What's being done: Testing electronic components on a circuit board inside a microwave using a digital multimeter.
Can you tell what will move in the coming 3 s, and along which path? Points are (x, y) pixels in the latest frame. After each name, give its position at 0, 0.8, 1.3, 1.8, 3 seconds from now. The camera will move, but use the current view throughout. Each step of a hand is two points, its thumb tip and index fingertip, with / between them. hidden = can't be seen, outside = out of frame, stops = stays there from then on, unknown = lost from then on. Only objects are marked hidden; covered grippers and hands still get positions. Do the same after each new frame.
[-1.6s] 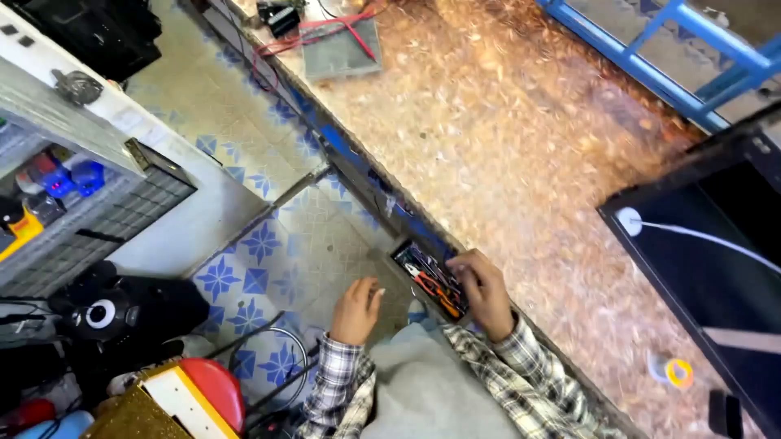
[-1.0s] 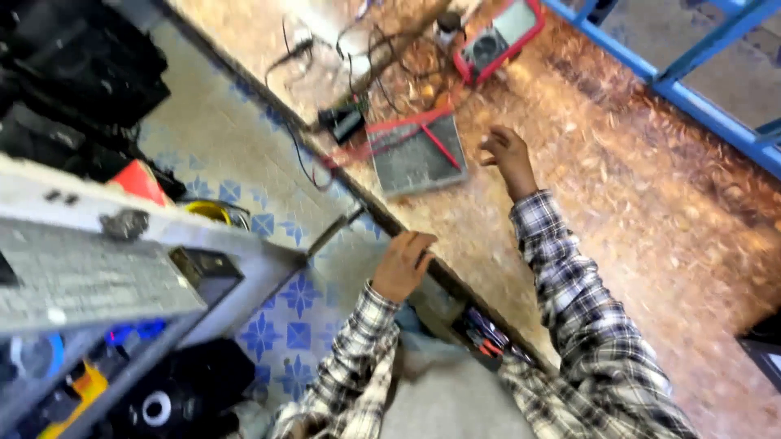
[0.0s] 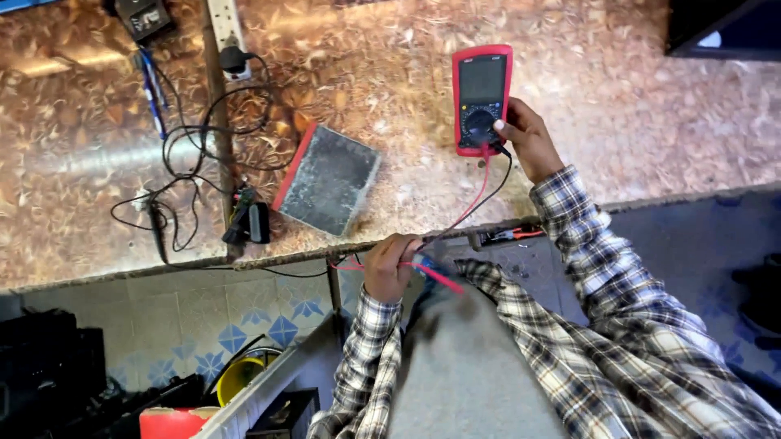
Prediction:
red digital multimeter: (481, 100) hidden hidden hidden outside
red test probe: (437, 277) (474, 380) (580, 375) outside outside
left hand: (419, 245)/(423, 242) (443, 356)/(451, 354) (600, 319)/(607, 328) outside outside

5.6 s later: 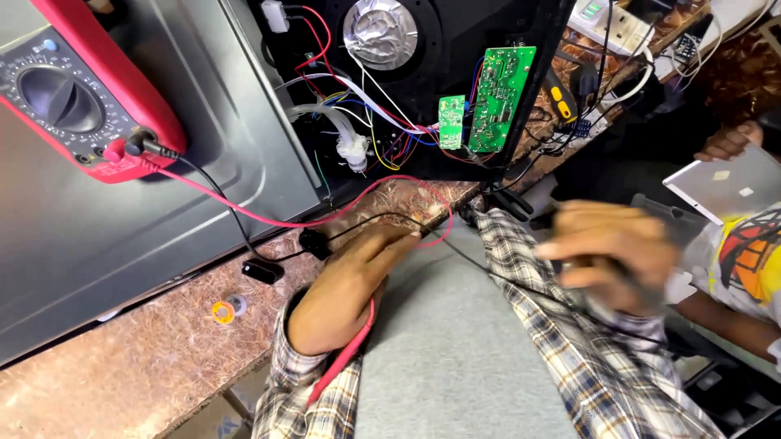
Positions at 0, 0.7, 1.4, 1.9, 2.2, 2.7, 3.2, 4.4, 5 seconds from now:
red test probe: (342, 360) (410, 255) (462, 230) (417, 224) (405, 168) (411, 173) (428, 155) (447, 151) (449, 149)
black test probe: (598, 266) (475, 276) (510, 251) (503, 235) (512, 192) (480, 186) (473, 194) (446, 181) (448, 180)
left hand: (381, 271)/(423, 240) (488, 278)/(484, 276) (437, 236)/(441, 216) (440, 190)/(441, 166) (419, 138)/(430, 109) (428, 141)/(434, 114) (453, 131)/(451, 105) (471, 134)/(463, 106) (471, 132)/(463, 104)
right hand: (579, 276)/(555, 249) (430, 266)/(434, 238) (473, 243)/(487, 252) (464, 220)/(457, 224) (474, 152)/(475, 147) (456, 151)/(464, 132) (452, 148)/(463, 125) (449, 155)/(458, 122) (451, 155)/(457, 123)

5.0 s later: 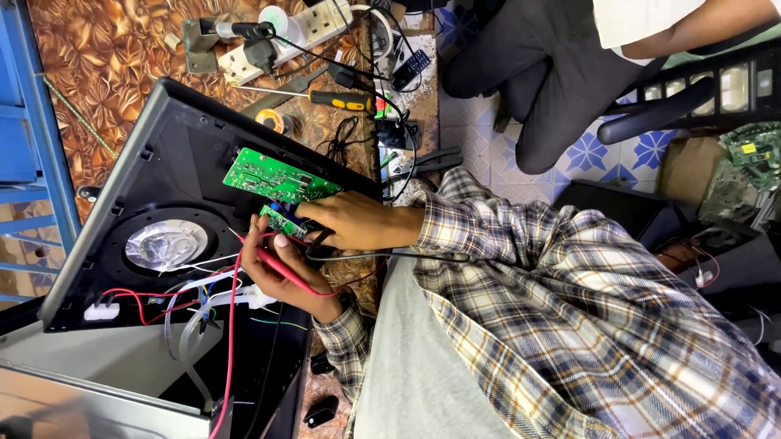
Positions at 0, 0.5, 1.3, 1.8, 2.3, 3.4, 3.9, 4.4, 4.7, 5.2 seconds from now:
red test probe: (278, 265) (277, 266) (280, 270) (268, 298) (279, 311) (288, 326) (320, 350) (310, 336) (315, 342) (307, 346)
black test probe: (330, 252) (328, 253) (328, 250) (353, 242) (345, 231) (359, 226) (336, 258) (341, 232) stops
left hand: (276, 239)/(252, 229) (275, 239)/(251, 230) (278, 240)/(257, 228) (258, 284)/(249, 247) (269, 278)/(253, 263) (295, 334)/(260, 288) (326, 342)/(306, 335) (337, 331)/(316, 305) (335, 328)/(318, 309) (317, 345)/(319, 301)
right hand: (310, 238)/(290, 215) (308, 237)/(285, 211) (310, 239)/(290, 217) (316, 238)/(302, 222) (314, 235)/(301, 224) (331, 233)/(321, 222) (317, 251)/(334, 260) (331, 248)/(331, 260) (323, 256)/(322, 265) (327, 264)/(322, 266)

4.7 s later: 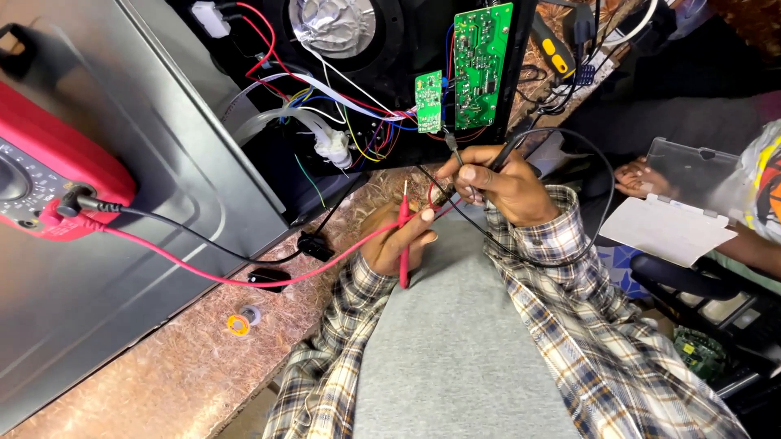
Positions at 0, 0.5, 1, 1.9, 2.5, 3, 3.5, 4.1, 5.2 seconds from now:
red test probe: (404, 234) (399, 232) (394, 230) (388, 212) (403, 215) (418, 217) (429, 217) (408, 207) (408, 215)
black test probe: (491, 165) (491, 167) (490, 170) (450, 167) (433, 171) (466, 171) (468, 174) (465, 159) (478, 163)
left hand: (431, 238)/(435, 210) (413, 240)/(443, 203) (405, 226)/(429, 215) (397, 226)/(389, 181) unknown
right hand: (462, 168)/(444, 173) (456, 177)/(439, 173) (455, 184)/(441, 177) (428, 190)/(414, 185) (416, 192)/(405, 185) (449, 174)/(444, 190) (442, 180)/(460, 202) (438, 187)/(419, 180) (447, 197)/(433, 189)

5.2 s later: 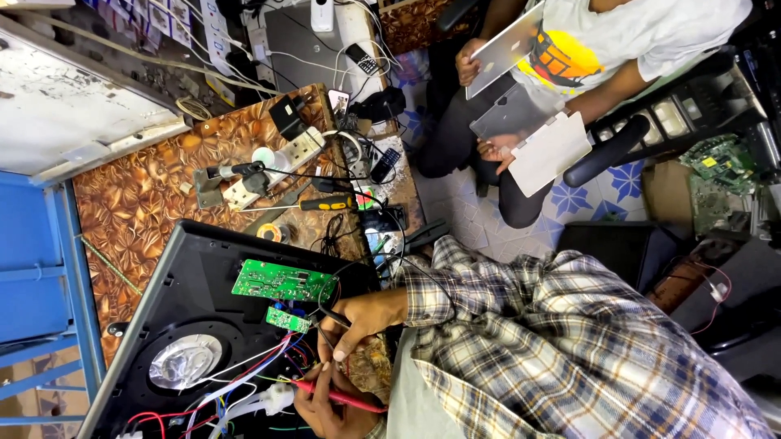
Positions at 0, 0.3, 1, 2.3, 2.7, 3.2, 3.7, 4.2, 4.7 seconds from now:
red test probe: (334, 395) (339, 396) (340, 389) (334, 392) (328, 421) (338, 402) (333, 398) (338, 404) (337, 404)
black test probe: (334, 317) (335, 312) (335, 309) (337, 304) (336, 303) (335, 300) (344, 287) stops
left hand: (335, 368)/(325, 365) (336, 367)/(331, 364) (338, 374)/(331, 360) (324, 368)/(293, 378) (312, 395)/(305, 375) (333, 365)/(318, 369) (330, 359)/(319, 363) (331, 362)/(321, 370) (329, 364)/(321, 373)
right hand: (336, 359)/(329, 362) (337, 357)/(328, 352) (337, 351)/(326, 351) (328, 345)/(328, 349) (324, 343)/(323, 348) (319, 338)/(318, 343) (329, 325)/(324, 324) stops

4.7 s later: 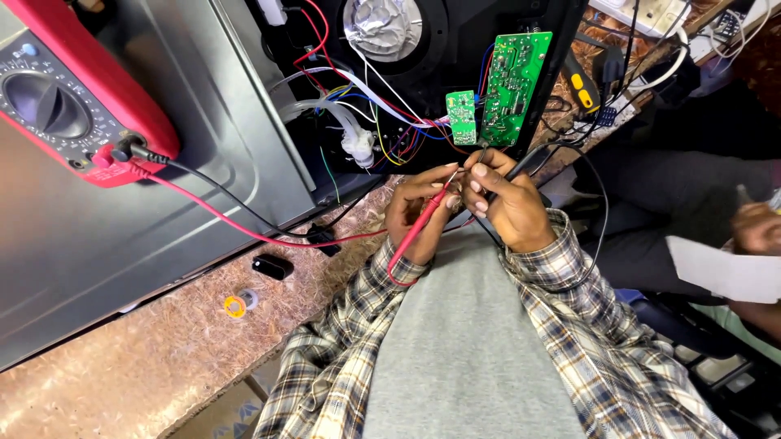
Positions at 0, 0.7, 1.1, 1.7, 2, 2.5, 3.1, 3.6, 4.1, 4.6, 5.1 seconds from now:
red test probe: (419, 224) (415, 222) (405, 230) (434, 221) (436, 189) (437, 193) (433, 196) (429, 203) (434, 208) (424, 204) (408, 174)
black test probe: (520, 167) (522, 166) (521, 164) (519, 169) (510, 171) (511, 172) (501, 174) (501, 179) (497, 183) (510, 182) (513, 136)
small green circuit board: (461, 117) (461, 117) (461, 117) (461, 117) (461, 117) (461, 117) (461, 117) (461, 117) (461, 117) (461, 117) (449, 97)
left hand: (453, 197)/(439, 192) (452, 196)/(436, 189) (452, 208)/(453, 193) (440, 195)/(437, 164) (434, 182)/(443, 174) (436, 180)/(438, 173) (429, 181)/(433, 172) (425, 184)/(429, 175) (432, 189)/(433, 178) (418, 184)/(420, 181) (393, 133)/(400, 130)
right hand: (476, 167)/(465, 161) (478, 167)/(470, 163) (481, 160)/(474, 157) (471, 172)/(466, 166) (460, 176)/(466, 168) (457, 179)/(465, 172) (447, 185)/(448, 178) (449, 183)/(449, 179) (445, 183)/(448, 180) (475, 163)/(472, 162) (456, 113)/(461, 81)

